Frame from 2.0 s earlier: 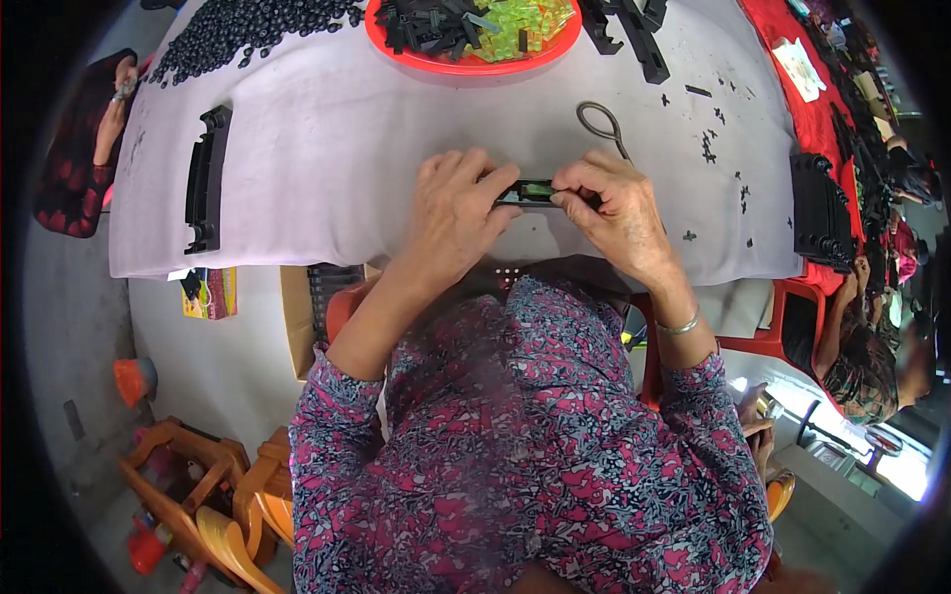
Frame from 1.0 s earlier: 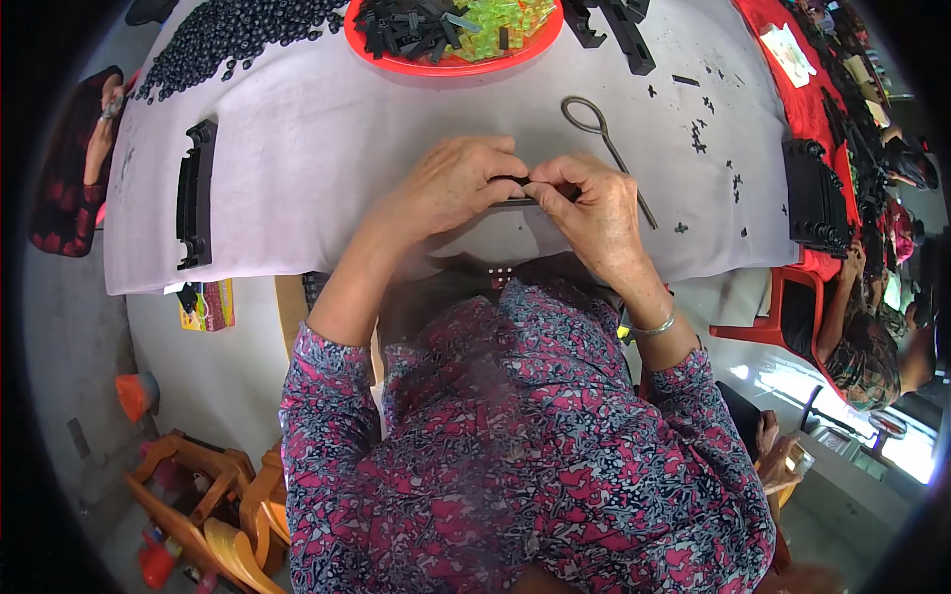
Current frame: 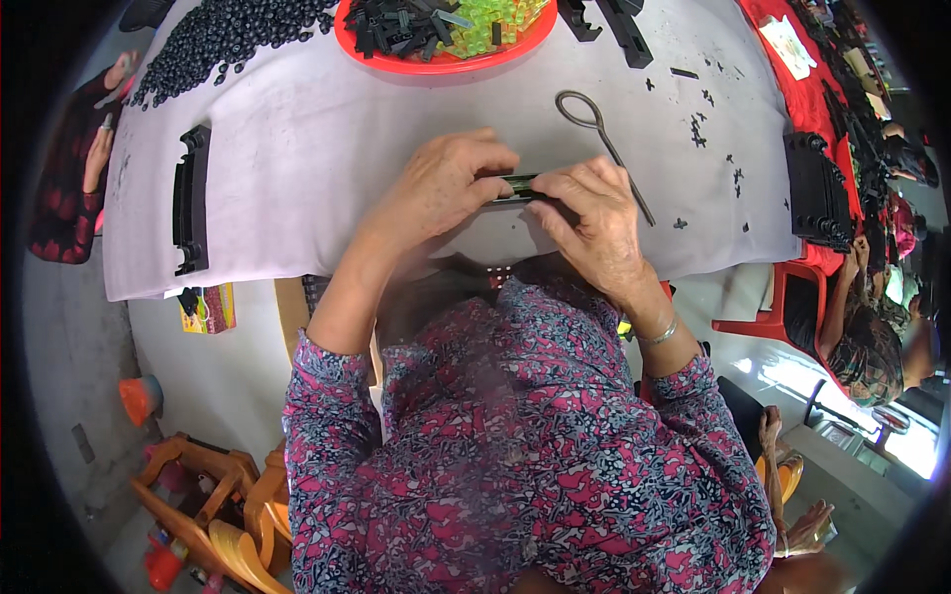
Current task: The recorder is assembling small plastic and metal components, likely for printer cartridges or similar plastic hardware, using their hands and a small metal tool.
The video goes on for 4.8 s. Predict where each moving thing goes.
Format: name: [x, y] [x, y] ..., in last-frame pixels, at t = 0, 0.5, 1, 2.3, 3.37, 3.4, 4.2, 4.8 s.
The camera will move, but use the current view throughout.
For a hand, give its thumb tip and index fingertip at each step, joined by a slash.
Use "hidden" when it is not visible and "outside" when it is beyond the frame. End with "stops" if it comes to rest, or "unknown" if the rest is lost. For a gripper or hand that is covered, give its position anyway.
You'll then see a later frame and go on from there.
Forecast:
metal rod tool with loop handle: [609, 146] [609, 146] [609, 146] [606, 135] [592, 156] [589, 158] [623, 141] [556, 153]
left hand: [501, 185]/[510, 166] [484, 217]/[486, 171] [484, 214]/[487, 172] [507, 216]/[501, 173] stops
right hand: [541, 211]/[540, 187] [515, 215]/[509, 194] [534, 200]/[534, 174] [582, 109]/[583, 107] [654, 74]/[623, 132] [647, 76]/[620, 134] [681, 52]/[653, 116] [564, 64]/[579, 130]

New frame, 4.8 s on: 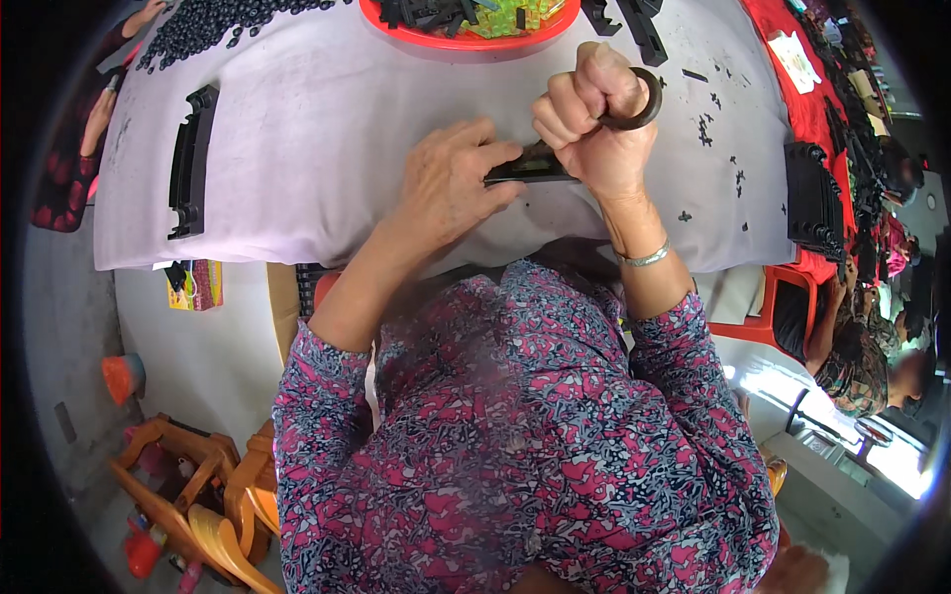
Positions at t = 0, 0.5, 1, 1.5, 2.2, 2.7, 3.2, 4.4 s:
black plastic spirit level housing: [528, 168] [533, 166] [549, 166] [529, 168] stops
metal rod tool with loop handle: [590, 123] [595, 107] [646, 120] [649, 133] stops
small flat black strip: [694, 74] [694, 74] [694, 74] [694, 74] [691, 76] [690, 82] [662, 92] [521, 129]
left hand: [516, 191]/[513, 149] [516, 188]/[514, 149] [506, 182]/[499, 145] [405, 99]/[410, 100] [416, 99]/[409, 149] [435, 104]/[424, 150] [447, 99]/[451, 114] [501, 145]/[499, 134]
right hand: [598, 46]/[605, 109] [600, 44]/[602, 83] [607, 93]/[597, 93] [597, 100]/[606, 97] [702, 87]/[699, 72] [702, 90]/[697, 77] [669, 110]/[675, 101] [534, 127]/[542, 123]

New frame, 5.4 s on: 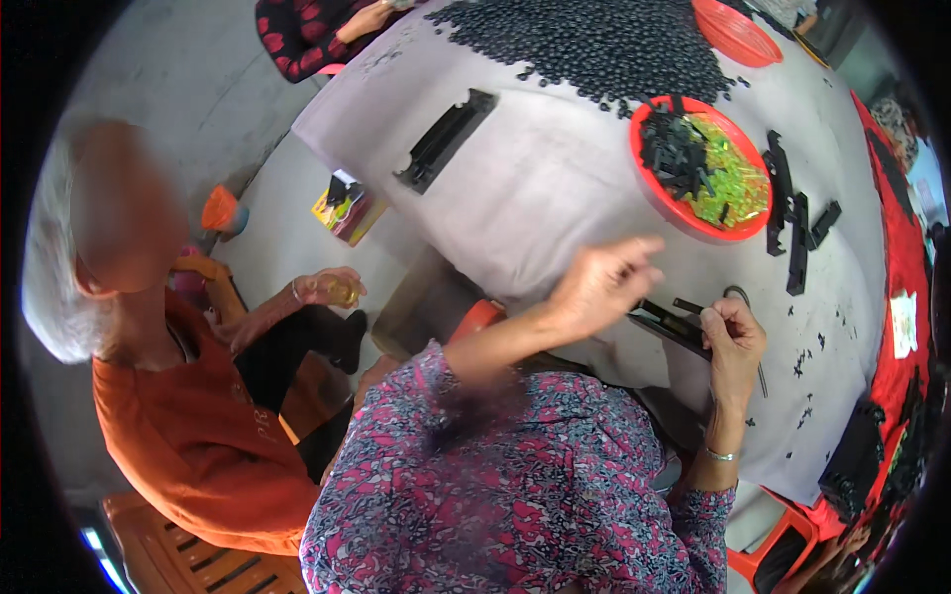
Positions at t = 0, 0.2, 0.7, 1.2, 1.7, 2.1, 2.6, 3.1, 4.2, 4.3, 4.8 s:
small flat black strip: [689, 306] [696, 306] [700, 303] [701, 322] [692, 335] stops
left hand: [646, 278]/[657, 246] [589, 189]/[589, 141] [552, 113]/[536, 78] [634, 324]/[652, 288] [655, 340]/[669, 313] [656, 341]/[669, 312] [663, 344]/[678, 315] [655, 344]/[678, 331] [654, 345]/[680, 335] [654, 345]/[678, 336] [653, 342]/[671, 333]
right hand: [705, 309]/[707, 315] [710, 310]/[712, 316] [714, 308]/[714, 314] [715, 325]/[713, 337] [707, 336]/[705, 350] [705, 335]/[704, 351] [704, 334]/[707, 348] [705, 331]/[705, 347] [688, 357]/[694, 339] stops

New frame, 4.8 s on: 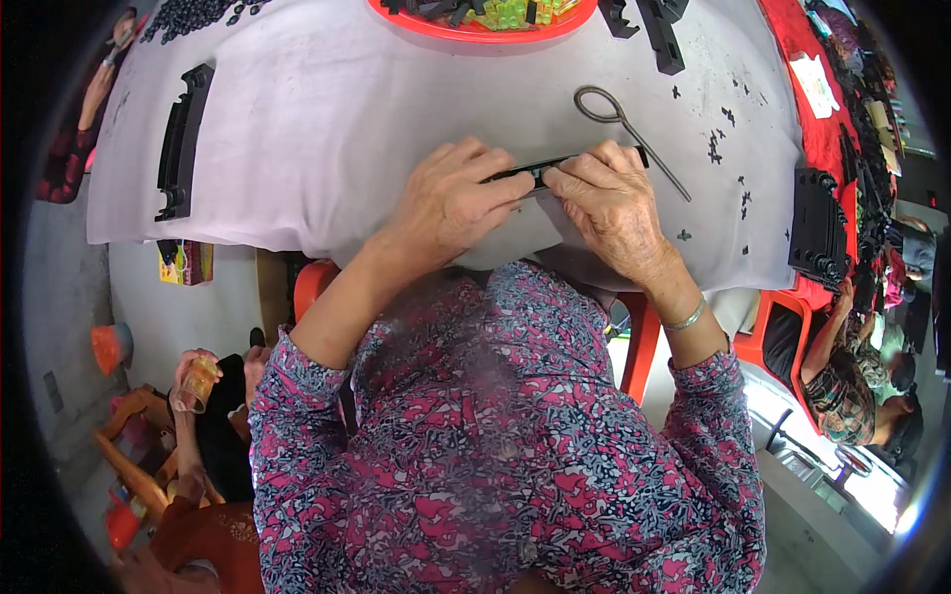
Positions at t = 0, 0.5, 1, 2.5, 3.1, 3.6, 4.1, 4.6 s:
black plastic spirit level housing: [541, 174] [539, 172] [530, 177] [529, 180] [526, 179] [526, 179] [519, 177] [518, 177]
metal rod tool with loop handle: [635, 134] [635, 134] [635, 134] [694, 129] [657, 112] [647, 114] [635, 122] [648, 130]
left hand: [509, 203]/[526, 182] [506, 209]/[527, 184] [478, 204]/[496, 183] [509, 200]/[535, 176] [515, 202]/[538, 179] [516, 200]/[541, 176] [518, 201]/[542, 175] [519, 193]/[538, 172]
right hand: [565, 200]/[551, 178] [567, 205]/[545, 187] [586, 182]/[584, 165] [730, 107]/[696, 93] [695, 74]/[631, 82] [682, 64]/[646, 125] [640, 68]/[626, 133] [635, 82]/[629, 138]

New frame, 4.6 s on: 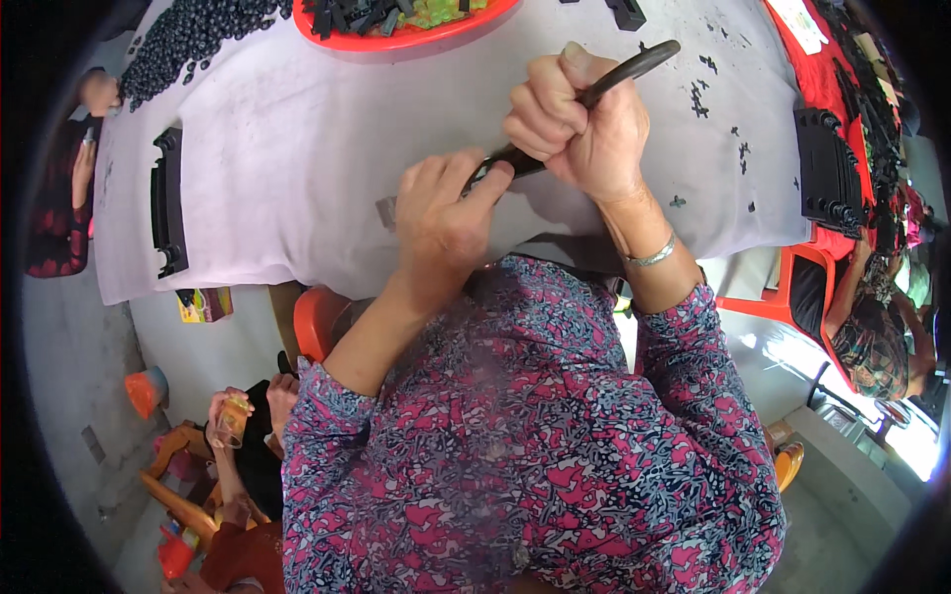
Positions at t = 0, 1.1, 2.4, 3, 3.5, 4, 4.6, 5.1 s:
black plastic spirit level housing: [486, 172] [487, 172] [497, 170] [453, 170] [493, 190] [504, 178] stops
metal rod tool with loop handle: [580, 101] [608, 103] [669, 99] [668, 111] [667, 122] [615, 124] [607, 125] [605, 127]
left hand: [490, 188]/[505, 163] [488, 186]/[502, 164] [481, 189]/[504, 151] [465, 184]/[419, 116] [474, 212]/[474, 126] [491, 210]/[504, 183] stops
right hand: [571, 48]/[582, 111] [620, 45]/[611, 113] [693, 45]/[677, 97] [694, 51]/[685, 101] [719, 71]/[692, 123] [660, 69]/[642, 121] [649, 69]/[635, 120] [643, 74]/[634, 120]

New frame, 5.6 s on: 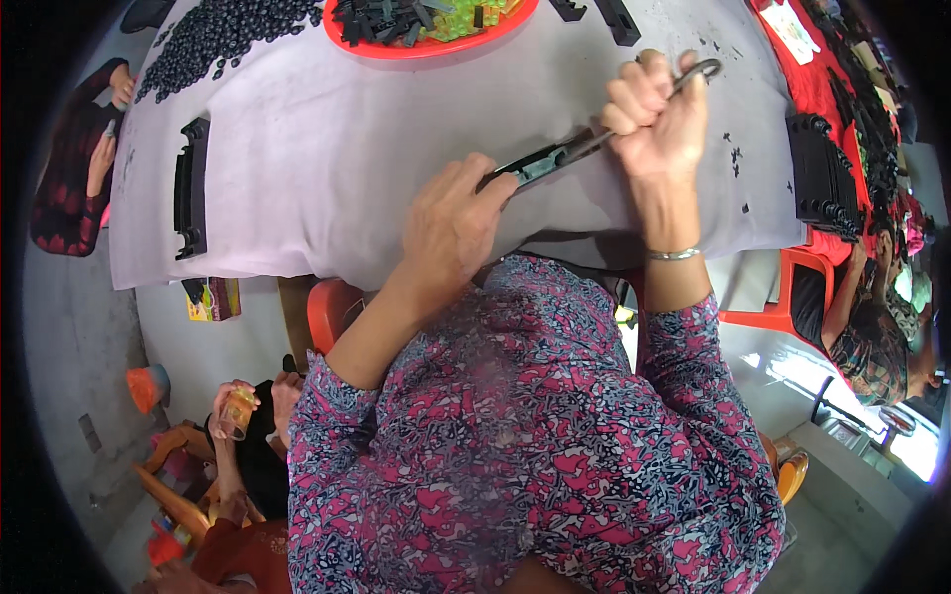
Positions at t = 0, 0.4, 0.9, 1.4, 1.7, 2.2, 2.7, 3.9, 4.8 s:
black plastic spirit level housing: [508, 177] [459, 140] [410, 127] [288, 123] [210, 143] [168, 183] [174, 188] [196, 164] [182, 181]
metal rod tool with loop handle: [639, 114] [614, 111] [589, 92] [601, 92] [596, 97] [606, 98] [604, 96] [582, 110] [582, 110]
green bubble vial: hidden [464, 148] [406, 130] [285, 131] [210, 149] [164, 188] [170, 191] [189, 166] [185, 184]
left hand: [494, 202]/[507, 181] [444, 156]/[448, 148] [376, 125]/[410, 126] [262, 132]/[290, 128] [190, 161]/[214, 144] [160, 201]/[168, 180] [169, 200]/[174, 186] [192, 179]/[197, 163] [171, 199]/[182, 181]
right hand: [689, 52]/[670, 93] [615, 62]/[606, 64] [583, 81]/[586, 69] [588, 89]/[595, 76] [592, 85]/[594, 82] [594, 82]/[597, 83] [595, 79]/[599, 84] [223, 185]/[172, 183] [323, 191]/[321, 186]

